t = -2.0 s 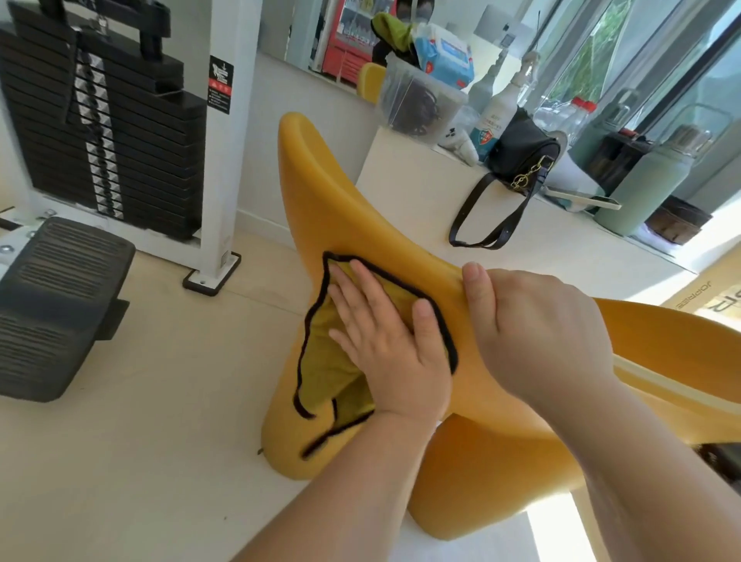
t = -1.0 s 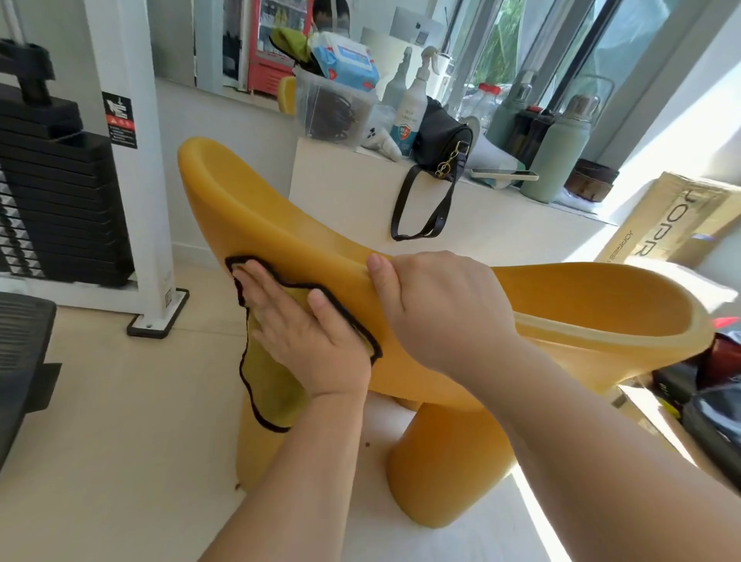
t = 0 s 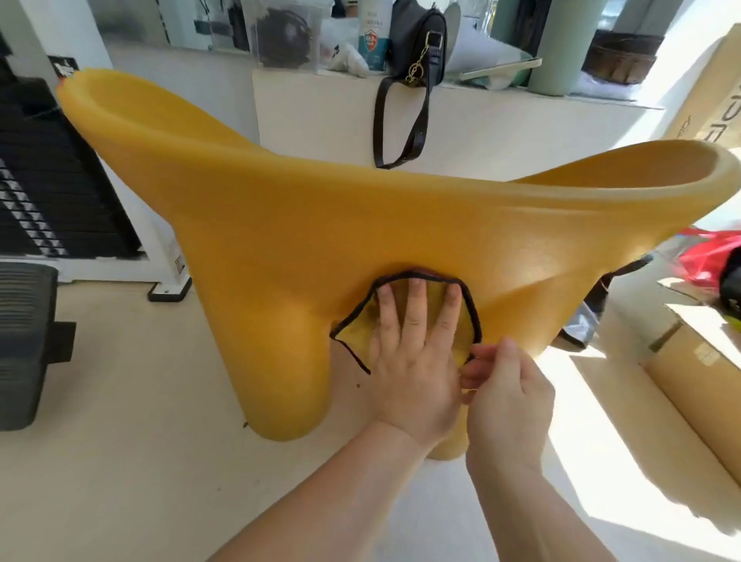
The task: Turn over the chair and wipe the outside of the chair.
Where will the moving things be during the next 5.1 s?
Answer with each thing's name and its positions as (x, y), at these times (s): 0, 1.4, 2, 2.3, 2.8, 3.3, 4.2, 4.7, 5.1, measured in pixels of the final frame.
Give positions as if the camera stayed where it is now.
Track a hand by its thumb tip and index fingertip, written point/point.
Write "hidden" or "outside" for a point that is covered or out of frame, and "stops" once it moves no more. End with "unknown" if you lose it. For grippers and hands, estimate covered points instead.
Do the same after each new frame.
yellow rag with black trim: (405, 324) (392, 331) (424, 337) (387, 345) (276, 379) (297, 408) (279, 367) (217, 308) (213, 337)
left hand: (448, 343)/(448, 286) (237, 277)/(233, 199) (224, 316)/(224, 243) (215, 347)/(198, 276) (204, 307)/(197, 270) (238, 369)/(203, 298) (219, 361)/(207, 302) (162, 346)/(182, 321) (192, 362)/(216, 346)
right hand: (512, 339)/(472, 350) (325, 326)/(342, 250) (387, 309)/(469, 283) (316, 321)/(387, 283) (257, 355)/(315, 337) (280, 360)/(329, 355) (249, 371)/(316, 327) (203, 306)/(169, 248) (214, 348)/(177, 299)

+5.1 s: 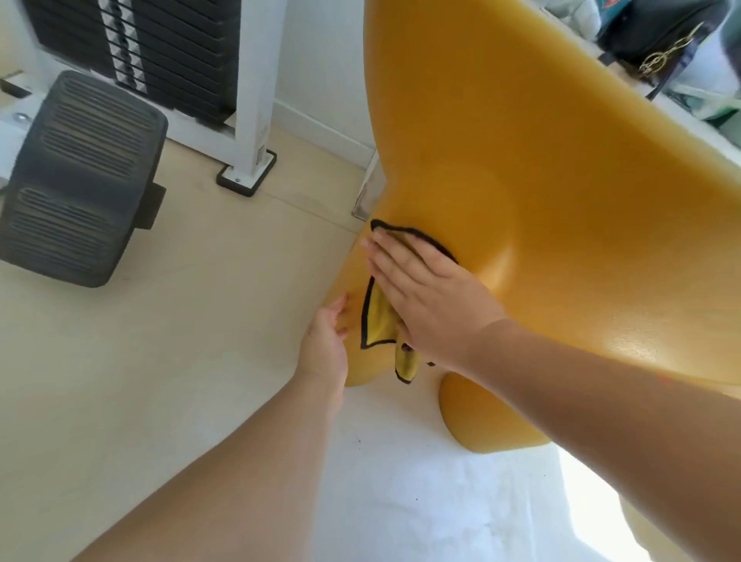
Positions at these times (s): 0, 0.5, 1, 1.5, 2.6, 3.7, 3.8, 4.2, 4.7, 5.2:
yellow rag with black trim: (396, 299) (397, 243) (392, 261) (351, 310) (505, 397) (681, 442) (735, 433) (684, 430) (646, 452) (572, 453)
left hand: (335, 304)/(352, 292) (333, 291)/(353, 293) (327, 276)/(346, 282) (306, 286)/(331, 294) (512, 381)/(522, 387) (722, 426)/(730, 398) outside outside (732, 417)/outside (690, 437)/outside
right hand: (388, 308)/(371, 242) (392, 253)/(379, 163) (389, 264)/(359, 187) (354, 332)/(327, 272) (478, 398)/(534, 385) (716, 419)/(706, 413) outside (688, 405)/(701, 405) (673, 427)/(653, 413) (597, 434)/(577, 431)

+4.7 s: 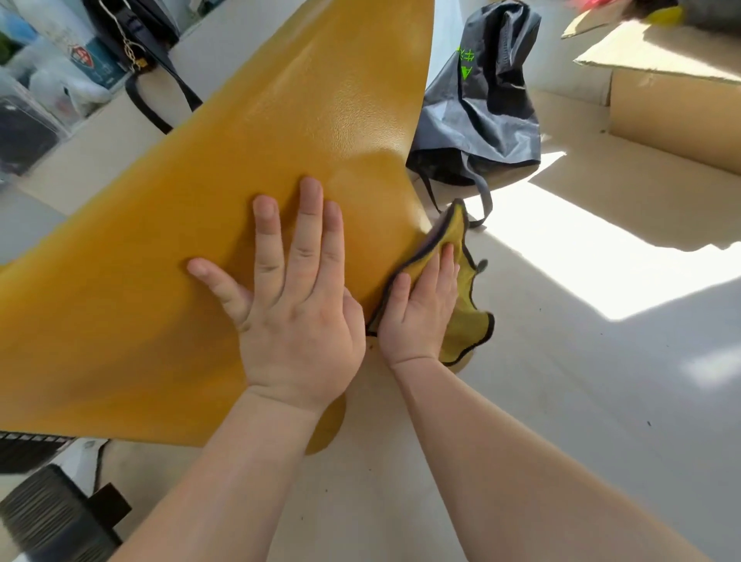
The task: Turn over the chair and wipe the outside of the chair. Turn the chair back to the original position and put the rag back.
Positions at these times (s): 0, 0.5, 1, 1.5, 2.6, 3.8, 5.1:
yellow plastic chair: (255, 243) (255, 243) (255, 243) (255, 243) (255, 243) (143, 229) (89, 231)
yellow rag with black trim: (442, 290) (456, 323) (433, 262) (426, 287) (367, 422) (209, 254) outside
left hand: (336, 271)/(327, 199) (377, 292)/(369, 218) (357, 300)/(348, 230) (313, 330)/(315, 254) (355, 393)/(357, 371) (25, 276)/(90, 315) outside
right hand: (405, 268)/(435, 239) (439, 297)/(459, 290) (366, 261)/(413, 224) (378, 258)/(421, 228) (374, 354)/(400, 336) (185, 149)/(226, 79) outside

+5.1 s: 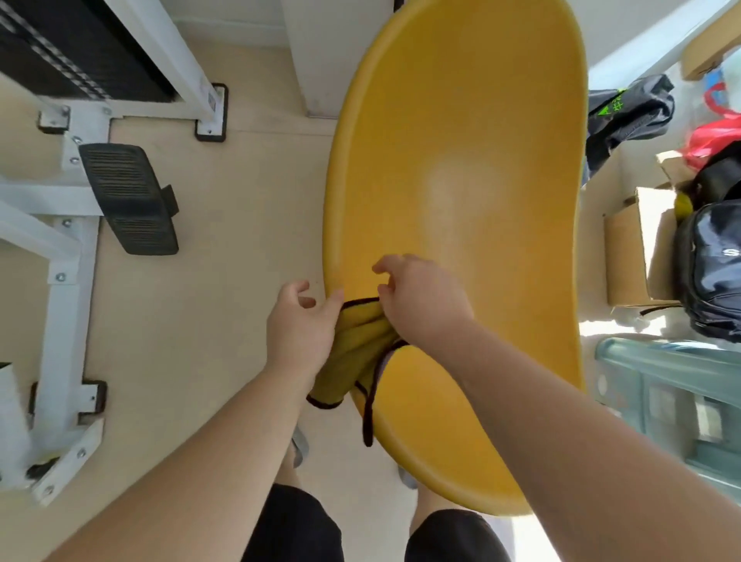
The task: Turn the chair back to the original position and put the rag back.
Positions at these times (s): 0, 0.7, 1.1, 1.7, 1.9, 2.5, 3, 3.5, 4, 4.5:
yellow plastic chair: (457, 243) (460, 263) (438, 270) (441, 309) (436, 309) (402, 262) (390, 209) (371, 162) stops
yellow rag with black trim: (353, 353) (359, 228) (363, 195) (435, 189) (454, 188) (445, 114) (455, 67) (422, 242) (548, 274) (607, 343)
left hand: (341, 284)/(309, 276) (328, 300)/(324, 289) (285, 205)/(297, 197) (344, 199)/(298, 172) (356, 184)/(315, 170) (346, 54)/(314, 41) (336, 38)/outside (416, 244)/(417, 239) (458, 260)/(467, 269) (537, 315)/(530, 227)
right hand: (387, 278)/(375, 262) (337, 215)/(314, 182) (355, 150)/(359, 119) (432, 154)/(442, 104) (447, 154)/(462, 98) (439, 54)/(468, 24) (464, 32)/outside (428, 227)/(428, 200) (632, 285)/(627, 282) (703, 381)/(696, 321)

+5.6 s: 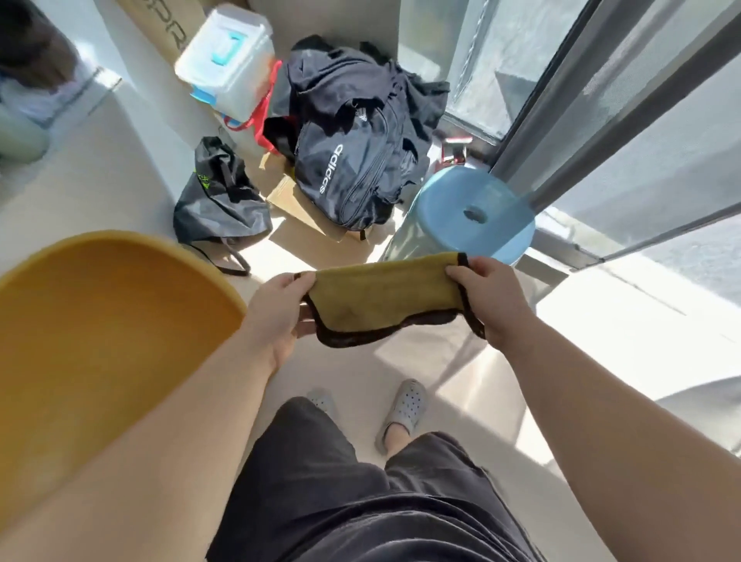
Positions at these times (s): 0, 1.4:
yellow rag with black trim: (388, 299) (476, 210)
left hand: (311, 276)/(322, 279) (466, 199)/(463, 188)
right hand: (447, 268)/(447, 270) (490, 208)/(491, 211)

